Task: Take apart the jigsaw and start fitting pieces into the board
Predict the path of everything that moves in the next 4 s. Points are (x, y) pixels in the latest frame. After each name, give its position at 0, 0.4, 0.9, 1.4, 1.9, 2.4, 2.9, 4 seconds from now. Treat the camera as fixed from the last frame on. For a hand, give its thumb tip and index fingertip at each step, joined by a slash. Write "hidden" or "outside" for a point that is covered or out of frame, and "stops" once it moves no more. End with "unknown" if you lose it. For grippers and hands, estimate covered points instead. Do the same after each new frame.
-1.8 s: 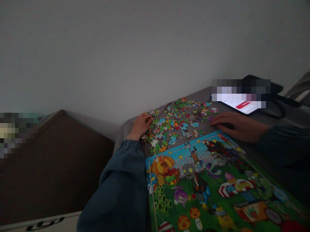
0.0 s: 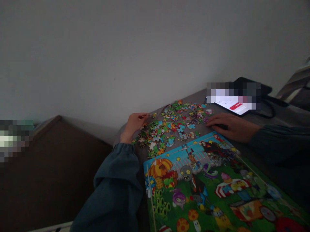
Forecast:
pile of loose jigsaw pieces: (173, 124) (172, 125) (172, 125) (171, 124) (170, 125) (171, 125) (170, 125) (178, 116)
left hand: (149, 118)/(150, 118) (143, 128)/(144, 124) (137, 124)/(140, 123) (144, 138)/(144, 132) (140, 133)/(139, 137) (135, 135)/(136, 137) (152, 141)/(150, 128) (177, 121)/(175, 114)
right hand: (213, 127)/(206, 128) (213, 127)/(206, 128) (213, 127)/(206, 128) (212, 125)/(206, 127) (211, 126)/(205, 128) (211, 126)/(206, 127) (208, 125)/(199, 123) (206, 125)/(199, 124)

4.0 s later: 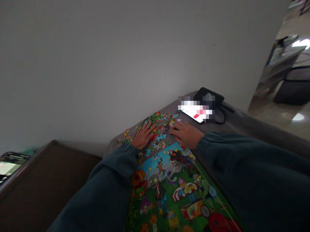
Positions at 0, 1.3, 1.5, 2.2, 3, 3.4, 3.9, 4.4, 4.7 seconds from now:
pile of loose jigsaw pieces: (155, 129) (158, 126) (158, 126) (159, 127) stops
left hand: (154, 134)/(155, 126) (162, 123)/(162, 116) (163, 128)/(162, 120) (168, 127)/(167, 118) (172, 123)/(174, 115) (173, 115)/(172, 109) (163, 130)/(159, 121) (172, 121)/(174, 115) (167, 116)/(164, 110)
right hand: (175, 136)/(171, 134) (178, 142)/(175, 141) (178, 142)/(176, 142) (177, 142)/(176, 142) (175, 135)/(176, 124) (177, 139)/(181, 132) (176, 141)/(178, 135) (177, 137)/(176, 124) (177, 139)/(179, 128)

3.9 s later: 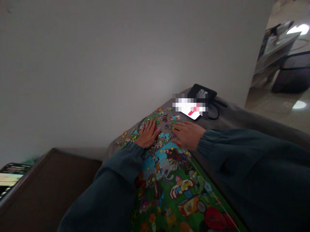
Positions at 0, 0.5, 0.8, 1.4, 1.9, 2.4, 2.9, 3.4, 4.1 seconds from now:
pile of loose jigsaw pieces: (155, 128) (155, 126) (156, 126) (156, 129) (155, 133) (156, 133) (155, 133) (153, 134) (155, 136)
left hand: (159, 130)/(155, 122) (167, 120)/(169, 114) (162, 116)/(160, 110) (158, 138)/(159, 127) (142, 133)/(141, 125) (152, 144)/(151, 132) (147, 135)/(149, 126) (132, 160)/(133, 150) (118, 151)/(121, 142)
right hand: (172, 141)/(174, 134) (172, 137)/(171, 124) (173, 139)/(174, 128) (167, 150)/(165, 140) (167, 152)/(163, 135) (169, 170)/(163, 149) (165, 165)/(159, 147) (164, 162)/(162, 147) (165, 161)/(161, 147)

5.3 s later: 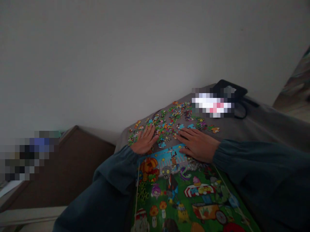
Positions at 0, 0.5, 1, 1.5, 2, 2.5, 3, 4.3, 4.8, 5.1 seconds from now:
left hand: (159, 135)/(156, 126) (174, 121)/(170, 115) (151, 126)/(150, 120) (162, 121)/(158, 114) (158, 124)/(154, 118) (162, 126)/(157, 119) (146, 123)/(144, 119) (141, 128)/(142, 126) (141, 130)/(140, 126) (136, 126)/(138, 122)

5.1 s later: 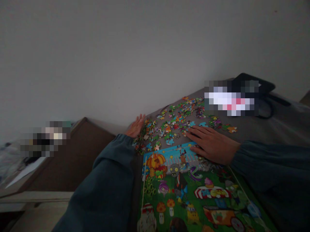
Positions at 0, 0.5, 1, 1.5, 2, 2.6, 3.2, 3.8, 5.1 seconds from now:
left hand: (143, 121)/(145, 116) (142, 137)/(141, 130) (147, 124)/(146, 119) (142, 135)/(141, 128) (160, 128)/(156, 121) (166, 135)/(167, 127) (156, 117)/(156, 119) (148, 113)/(150, 112) (150, 140)/(147, 132)

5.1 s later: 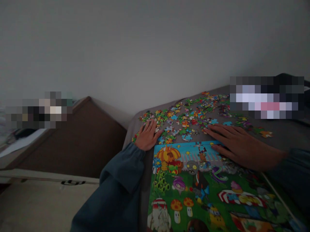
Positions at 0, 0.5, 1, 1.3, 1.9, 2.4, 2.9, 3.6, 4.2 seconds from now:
pile of loose jigsaw pieces: (189, 118) (189, 118) (192, 117) (188, 117) (186, 117) (184, 119) (178, 120) (168, 121) (165, 120)
left hand: (161, 132)/(157, 122) (153, 129)/(148, 122) (154, 130)/(152, 124) (179, 154)/(178, 136) (163, 130)/(160, 118) (165, 132)/(164, 121) (170, 134)/(168, 120) (169, 143)/(170, 129) (170, 140)/(173, 128)
right hand: (214, 148)/(204, 131) (215, 147)/(204, 131) (213, 146)/(204, 131) (212, 146)/(205, 130) (211, 149)/(202, 138) (211, 149)/(201, 134) (209, 150)/(196, 139) (178, 138)/(179, 123) (175, 137)/(175, 123)

